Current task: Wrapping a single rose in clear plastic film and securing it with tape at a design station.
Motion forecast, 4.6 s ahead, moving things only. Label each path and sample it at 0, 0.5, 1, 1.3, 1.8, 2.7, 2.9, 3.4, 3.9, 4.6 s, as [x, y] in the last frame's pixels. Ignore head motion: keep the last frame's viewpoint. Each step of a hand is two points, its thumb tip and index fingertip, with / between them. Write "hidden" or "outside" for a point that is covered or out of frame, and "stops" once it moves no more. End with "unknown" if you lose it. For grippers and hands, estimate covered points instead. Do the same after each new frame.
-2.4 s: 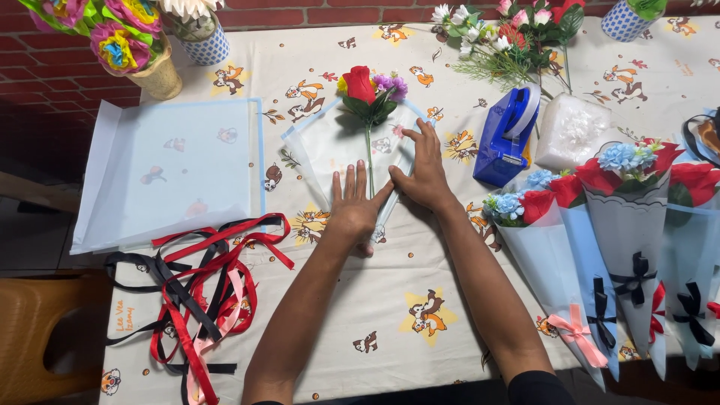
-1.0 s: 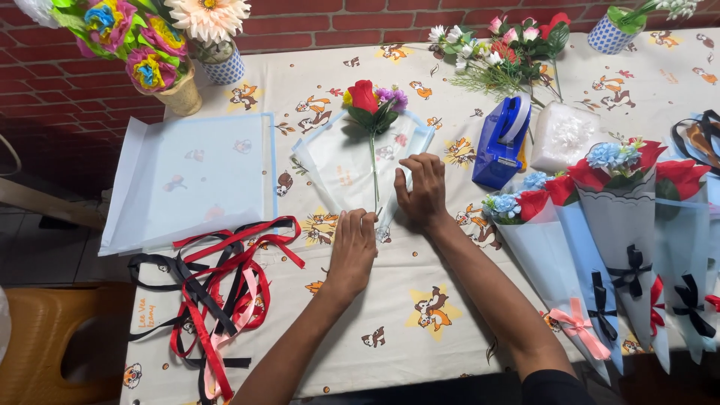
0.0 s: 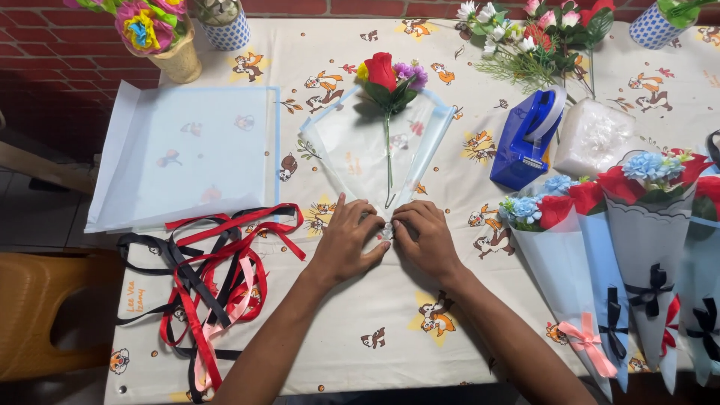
left hand: [389, 244]/[382, 225] [389, 250]/[383, 239] [384, 239]/[381, 234] [385, 237]/[380, 234] [387, 240]/[381, 237] [385, 237]/[382, 231] [386, 235]/[383, 227] [368, 213]/[362, 216] [370, 217]/[372, 221] [384, 240]/[392, 229]
right hand: [396, 222]/[393, 222] [396, 223]/[395, 223] [391, 229]/[392, 227] [388, 237]/[392, 236] [388, 239]/[393, 238] [390, 238]/[394, 237] [391, 238]/[393, 236] [389, 239]/[392, 238] [385, 240]/[394, 239] [393, 235]/[401, 236]

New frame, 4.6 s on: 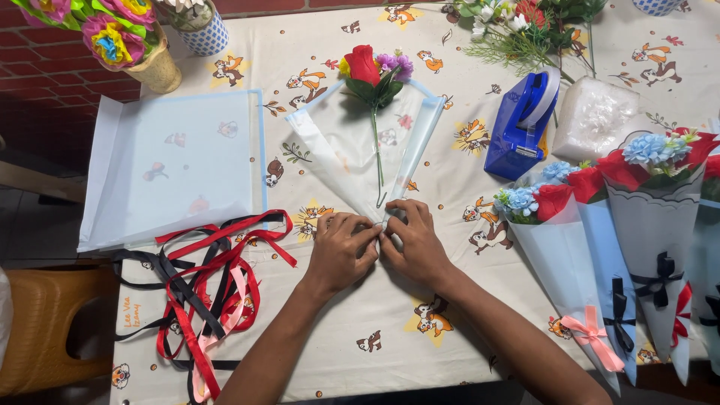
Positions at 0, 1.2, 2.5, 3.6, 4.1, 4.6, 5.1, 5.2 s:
left hand: [373, 243]/[381, 231] [370, 209]/[350, 188] [321, 159]/[303, 136] [321, 160]/[303, 136] [340, 175]/[345, 161] [374, 255]/[383, 239] [382, 259]/[382, 235] [383, 261]/[383, 237]
right hand: [383, 236]/[391, 237] [379, 239]/[388, 242] [378, 241]/[378, 232] [379, 244]/[388, 245] [384, 244]/[392, 247] [386, 245]/[393, 249] [390, 240]/[394, 234] [407, 212]/[417, 218]

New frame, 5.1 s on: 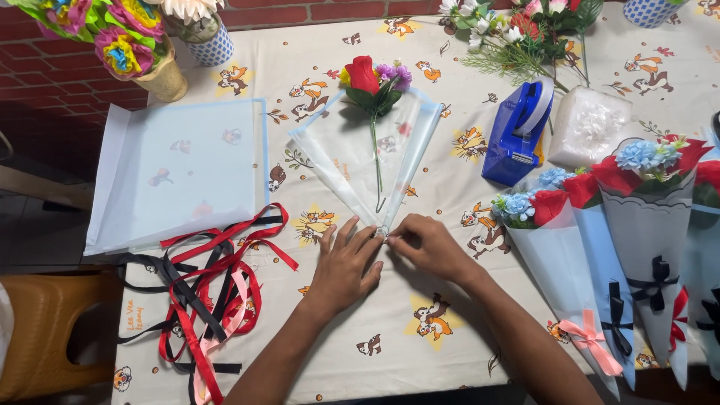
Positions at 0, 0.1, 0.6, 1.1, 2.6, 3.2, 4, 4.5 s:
right hand: [390, 243]/[394, 238] [406, 216]/[416, 223] [544, 158]/[542, 170] [531, 158]/[535, 155] [531, 161]/[547, 150] [525, 168]/[540, 159] [452, 200]/[446, 194] [388, 222]/[383, 223]

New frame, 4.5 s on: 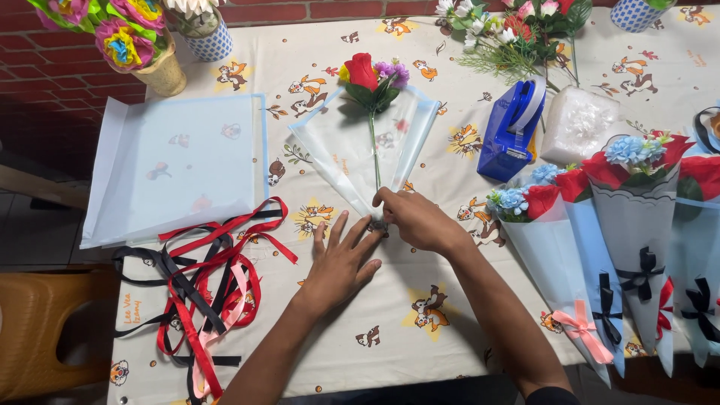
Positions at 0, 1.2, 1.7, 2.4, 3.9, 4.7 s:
right hand: [387, 215]/[382, 216] [382, 220]/[372, 204] [375, 222]/[377, 198] [379, 221]/[383, 201] [378, 237]/[388, 238] [389, 224]/[393, 225]

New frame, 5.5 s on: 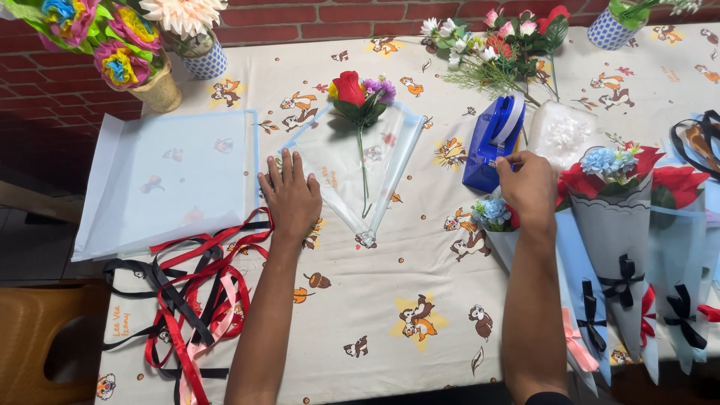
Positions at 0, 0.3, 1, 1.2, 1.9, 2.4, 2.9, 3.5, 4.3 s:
right hand: [502, 162]/[506, 162] [501, 164]/[502, 162] [503, 175]/[502, 175] [503, 178]/[508, 175] [364, 201]/[351, 175] [330, 166]/[308, 147] [318, 163]/[309, 152] [323, 165]/[313, 146] [317, 164]/[319, 146]

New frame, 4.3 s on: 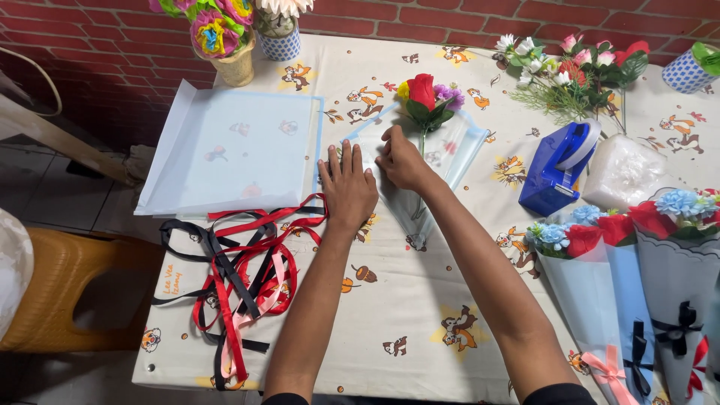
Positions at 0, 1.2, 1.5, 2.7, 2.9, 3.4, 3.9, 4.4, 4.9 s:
left hand: [369, 170]/[358, 147] [438, 218]/[432, 217] [432, 240]/[429, 230] [432, 228]/[432, 221] [424, 228]/[424, 222] [426, 232]/[424, 230] [426, 231]/[427, 217] [431, 231]/[429, 218] [421, 206]/[431, 191]
right hand: [378, 160]/[384, 142] [460, 183]/[477, 165] [477, 175]/[483, 164] [447, 192]/[462, 161] [448, 194]/[467, 160] [443, 190]/[437, 177] [433, 196]/[432, 181] [430, 191]/[440, 170] [434, 192]/[450, 162]

